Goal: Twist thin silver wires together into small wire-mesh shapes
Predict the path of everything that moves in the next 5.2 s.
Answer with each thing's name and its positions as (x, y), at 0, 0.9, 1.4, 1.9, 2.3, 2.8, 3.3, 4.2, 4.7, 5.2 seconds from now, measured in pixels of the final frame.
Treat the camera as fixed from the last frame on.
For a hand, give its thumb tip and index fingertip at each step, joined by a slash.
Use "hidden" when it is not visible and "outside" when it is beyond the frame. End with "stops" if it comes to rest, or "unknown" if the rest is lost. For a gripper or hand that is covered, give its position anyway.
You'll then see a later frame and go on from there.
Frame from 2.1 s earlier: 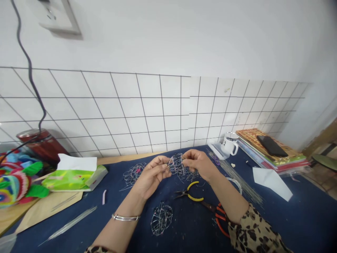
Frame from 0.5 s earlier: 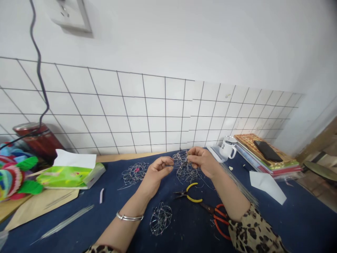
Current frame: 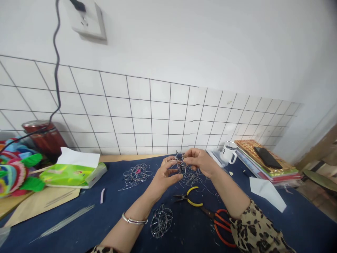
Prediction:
small silver wire-mesh shape: (180, 164) (182, 164) (181, 166) (177, 167) (180, 167) (183, 166) (191, 160) (192, 152) (197, 149) (198, 153)
left hand: (182, 174)/(181, 162) (178, 173)/(176, 171) (177, 174)/(176, 171) (169, 172)/(168, 172) (173, 173)/(175, 167) (178, 171)/(177, 168) (187, 164)/(185, 161) (189, 156)/(185, 153) (196, 156)/(192, 143) (199, 158)/(193, 154)
right hand: (185, 160)/(186, 158) (188, 162)/(188, 161) (187, 164)/(187, 163) (184, 167)/(186, 164) (187, 167)/(189, 165) (189, 165)/(190, 164) (197, 160)/(196, 159) (200, 152)/(198, 150) (202, 148)/(198, 145) (201, 153)/(196, 149)

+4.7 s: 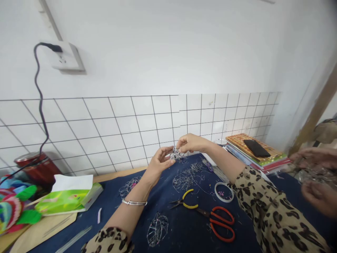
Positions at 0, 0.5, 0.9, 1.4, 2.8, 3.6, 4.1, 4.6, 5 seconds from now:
small silver wire-mesh shape: (176, 153) (178, 157) (175, 157) (176, 160) (169, 175) (173, 181) (171, 173) (170, 175) (158, 180)
left hand: (175, 160)/(172, 149) (179, 161)/(174, 158) (174, 158)/(170, 158) (174, 161)/(170, 160) (166, 172)/(165, 172) (171, 176)/(170, 177) (168, 173)/(167, 172) (165, 178)/(166, 168) (154, 175)/(152, 176)
right hand: (181, 152)/(178, 149) (181, 156)/(176, 154) (182, 149)/(180, 148) (178, 155)/(178, 154) (173, 168)/(176, 170) (175, 177)/(175, 176) (173, 174)/(170, 170) (173, 175)/(172, 174) (169, 179)/(167, 176)

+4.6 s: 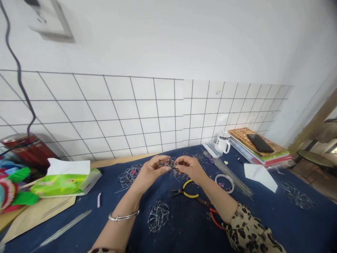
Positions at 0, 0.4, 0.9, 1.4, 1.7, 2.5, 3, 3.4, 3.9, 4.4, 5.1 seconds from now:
small silver wire-mesh shape: (172, 165) (159, 169) (145, 171) stops
left hand: (170, 169)/(170, 158) (156, 164)/(154, 165) (135, 160)/(136, 159) (143, 204)/(146, 205) (143, 208)/(145, 212) (158, 216)/(161, 212) (156, 213)/(157, 213) (153, 210)/(152, 211) stops
right hand: (178, 166)/(176, 165) (172, 170)/(170, 167) (169, 184)/(167, 184) (164, 202)/(164, 205) (170, 203)/(168, 203) (166, 213)/(166, 211) (166, 212)/(166, 211) (168, 207)/(166, 205) (168, 207)/(163, 203) (166, 210)/(163, 212) (168, 211)/(163, 206)

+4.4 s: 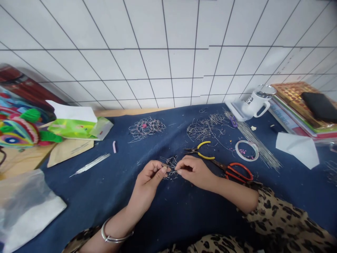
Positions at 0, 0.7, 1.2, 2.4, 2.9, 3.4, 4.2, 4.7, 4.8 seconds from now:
right hand: (181, 171)/(177, 172) (183, 172)/(178, 167) (182, 173)/(179, 174) stops

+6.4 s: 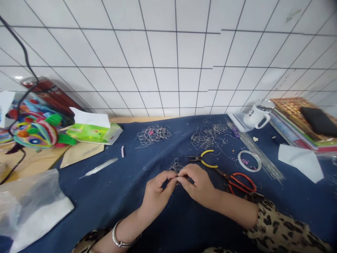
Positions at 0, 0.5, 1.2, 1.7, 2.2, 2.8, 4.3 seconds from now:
left hand: (176, 180)/(179, 179) (168, 171)/(167, 172) (168, 173)/(167, 174) (169, 176)/(169, 179) (168, 172)/(169, 173) (168, 171)/(170, 171) (176, 178)/(176, 177)
right hand: (179, 179)/(180, 180) (192, 164)/(191, 166) (187, 176)/(186, 174) (192, 173)/(189, 172) (193, 170)/(191, 166) (190, 173)/(187, 168) (182, 174)/(180, 174)

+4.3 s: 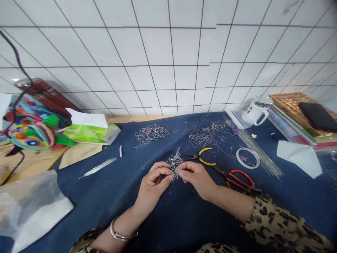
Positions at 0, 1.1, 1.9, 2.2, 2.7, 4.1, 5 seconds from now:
left hand: (172, 176)/(173, 175) (163, 171)/(163, 172) (159, 168)/(157, 164) (158, 167)/(157, 165) (159, 168)/(159, 166) (166, 182)/(174, 178) (169, 182)/(179, 173)
right hand: (179, 172)/(176, 172) (180, 173)/(177, 166) (185, 167)/(184, 166) (185, 166)/(183, 166) (181, 173)/(181, 168) (184, 173)/(184, 176) (182, 181)/(182, 182)

